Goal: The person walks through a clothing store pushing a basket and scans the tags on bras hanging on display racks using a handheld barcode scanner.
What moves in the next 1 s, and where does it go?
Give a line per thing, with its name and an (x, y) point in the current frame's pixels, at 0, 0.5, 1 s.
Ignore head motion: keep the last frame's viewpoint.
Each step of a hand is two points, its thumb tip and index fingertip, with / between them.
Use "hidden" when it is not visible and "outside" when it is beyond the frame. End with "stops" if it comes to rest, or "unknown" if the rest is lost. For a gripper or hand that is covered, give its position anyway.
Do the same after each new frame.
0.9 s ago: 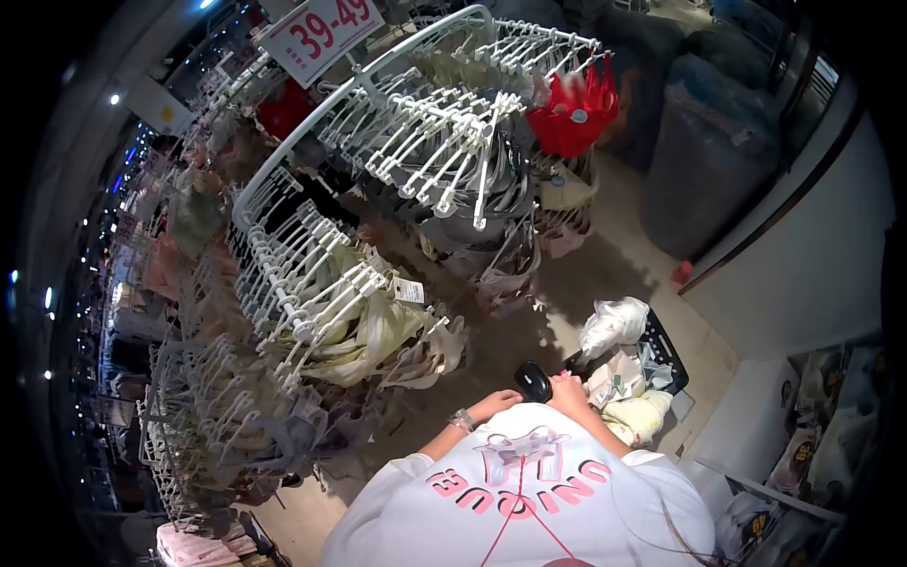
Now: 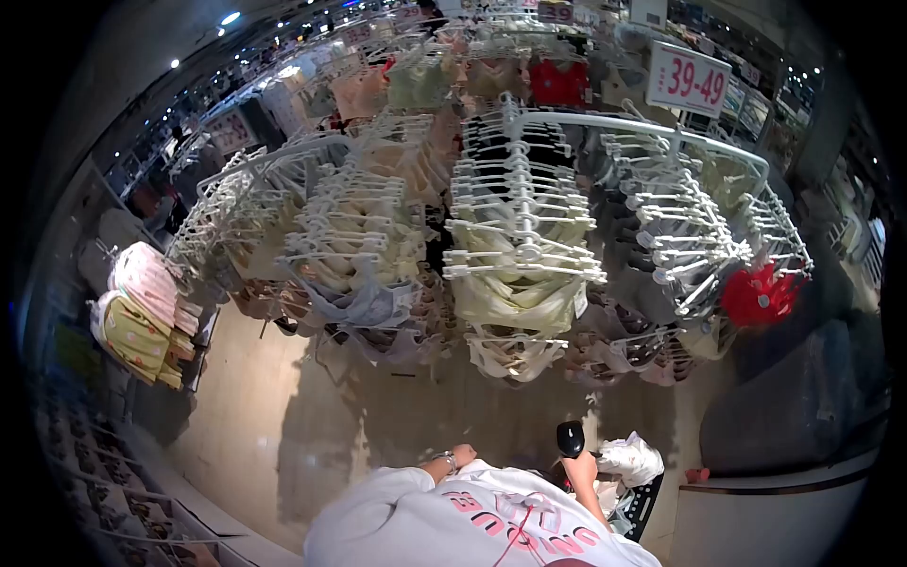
black handheld barcode scanner: (570, 439) (540, 438) (507, 440)
left hand: (476, 454)/(473, 457) (365, 483)/(368, 488) (370, 528)/(369, 531)
right hand: (562, 457)/(574, 455) (529, 457)/(539, 454) (497, 460)/(505, 456)

